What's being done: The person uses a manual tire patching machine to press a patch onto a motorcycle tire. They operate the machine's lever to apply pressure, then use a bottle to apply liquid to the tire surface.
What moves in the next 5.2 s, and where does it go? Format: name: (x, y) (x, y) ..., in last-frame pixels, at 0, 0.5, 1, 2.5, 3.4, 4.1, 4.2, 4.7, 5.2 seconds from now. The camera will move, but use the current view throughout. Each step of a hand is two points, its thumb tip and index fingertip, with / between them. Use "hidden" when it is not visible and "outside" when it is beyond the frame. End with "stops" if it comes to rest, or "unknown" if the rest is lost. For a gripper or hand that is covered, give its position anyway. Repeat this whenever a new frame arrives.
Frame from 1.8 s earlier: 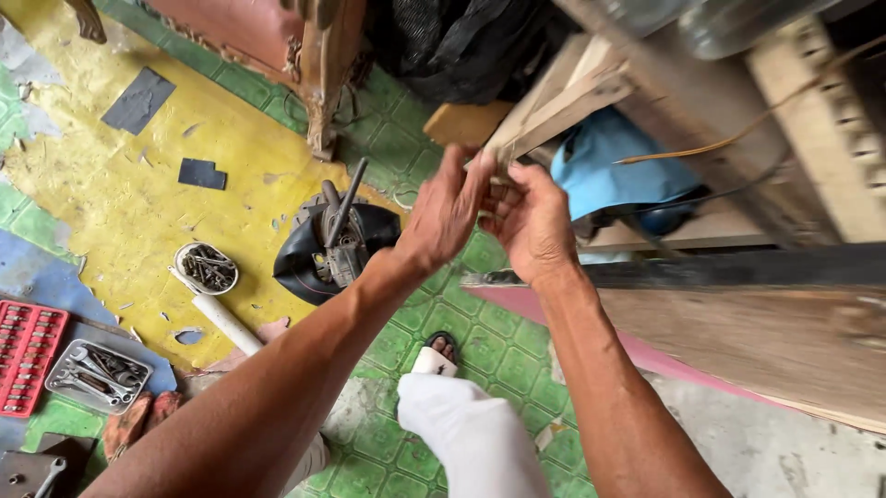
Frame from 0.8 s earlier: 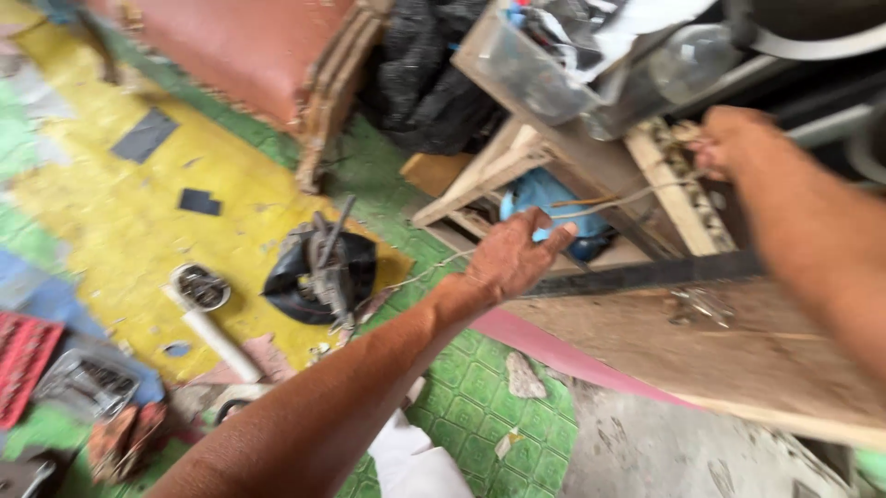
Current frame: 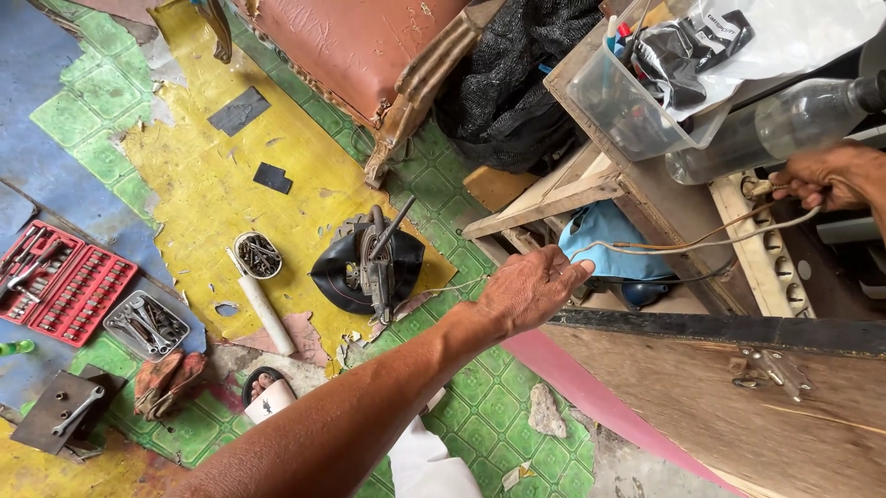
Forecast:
white power cord with plug: (616, 248) (618, 252) (614, 255) (568, 263) stops
left hand: (593, 266)/(564, 280) (591, 268)/(565, 278) (582, 272)/(555, 281) (499, 200)/(477, 242) (401, 236)/(384, 253) (519, 319)/(495, 321) (516, 316)/(491, 317) (485, 279)/(470, 276) (464, 292)/(455, 287)
right hand: (763, 180)/(761, 198) (757, 175)/(771, 182) (746, 173)/(767, 185) (690, 135)/(690, 136) (401, 260)/(399, 264) (501, 336)/(494, 334) (500, 331)/(492, 332) (483, 284)/(476, 287) (468, 296)/(460, 291)

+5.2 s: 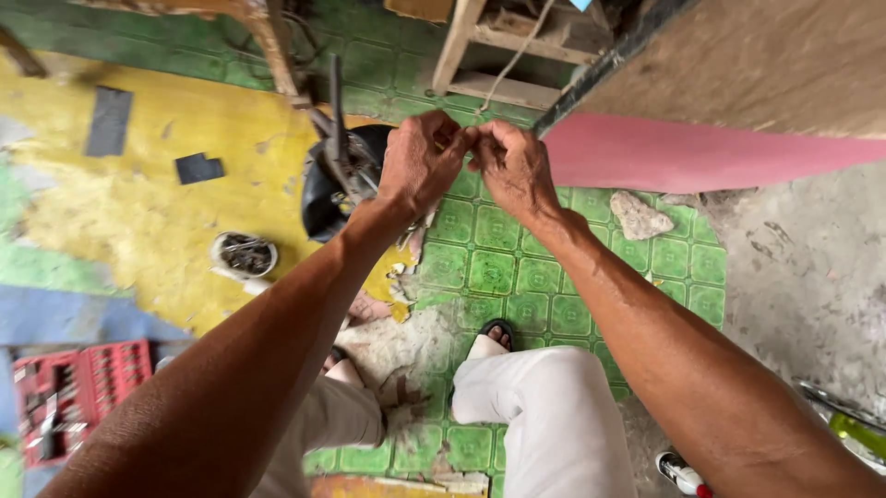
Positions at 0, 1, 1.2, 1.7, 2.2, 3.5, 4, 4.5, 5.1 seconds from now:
white bottle with red cap: (682, 474) (682, 474) (682, 474) (680, 488) (676, 463) (411, 114) (407, 164) (444, 177) (464, 197)
left hand: (472, 130)/(459, 136) (560, 242)/(547, 225) (559, 253)/(545, 234) (561, 291)/(551, 269) (539, 278)/(528, 262) (437, 27)/(416, 6) unknown
right hand: (481, 135)/(469, 139) (604, 294)/(599, 296) (637, 359)/(629, 357) (698, 487)/(695, 491) (668, 459)/(686, 474) (429, 77)/(419, 28) (413, 126)/(402, 67) (447, 159)/(441, 117) (464, 197)/(464, 154)

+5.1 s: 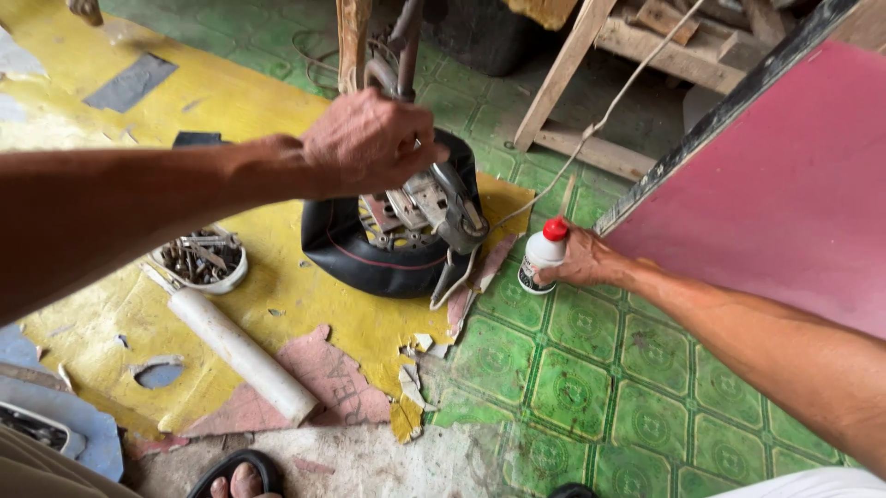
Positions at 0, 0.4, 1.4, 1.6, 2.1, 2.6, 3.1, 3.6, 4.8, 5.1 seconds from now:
black rubber inner tube: (385, 228) (385, 228) (385, 228) (385, 228) (396, 231) (393, 229) (402, 221) (399, 221) (400, 219) (392, 209)
left hand: (440, 151)/(411, 152) (436, 203)/(410, 195) (366, 139)/(349, 141) (363, 177)/(357, 172) (377, 176)/(360, 155) (374, 184)/(356, 155) (374, 185)/(358, 155) (374, 186)/(358, 154) (402, 162)/(385, 197) (449, 170)/(428, 206)
right hand: (530, 284)/(536, 234) (552, 288)/(549, 268) (458, 177)/(471, 188) (448, 182)/(470, 192) (474, 157)/(465, 182) (446, 129)/(425, 150) (434, 136)/(428, 149) (431, 138)/(428, 150) (485, 131)/(482, 140) (471, 173)/(448, 206)

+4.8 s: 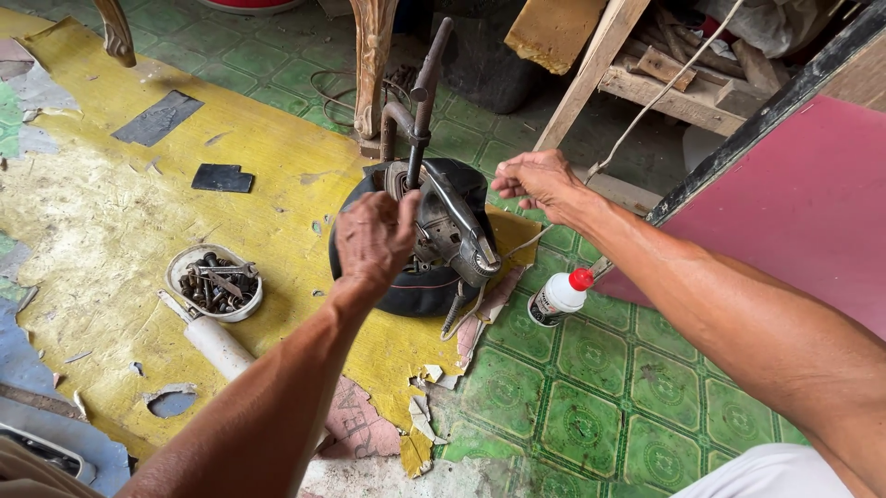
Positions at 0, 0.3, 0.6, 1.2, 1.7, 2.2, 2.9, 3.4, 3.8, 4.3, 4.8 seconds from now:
left hand: (413, 195)/(395, 228) (459, 203)/(438, 237) (468, 203)/(443, 233) (461, 202)/(441, 233) (323, 244)/(269, 227) (316, 257)/(254, 262) (375, 154)/(377, 173) (485, 161)/(469, 180) (461, 169)/(448, 182) stops
right hand: (493, 166)/(490, 174) (479, 205)/(456, 236) (485, 200)/(463, 234) (483, 193)/(460, 231) (486, 191)/(460, 228) (479, 192)/(455, 228) (480, 141)/(479, 160) (467, 179)/(469, 200) (460, 189)/(465, 201) (452, 194)/(463, 207) (449, 193)/(464, 207)

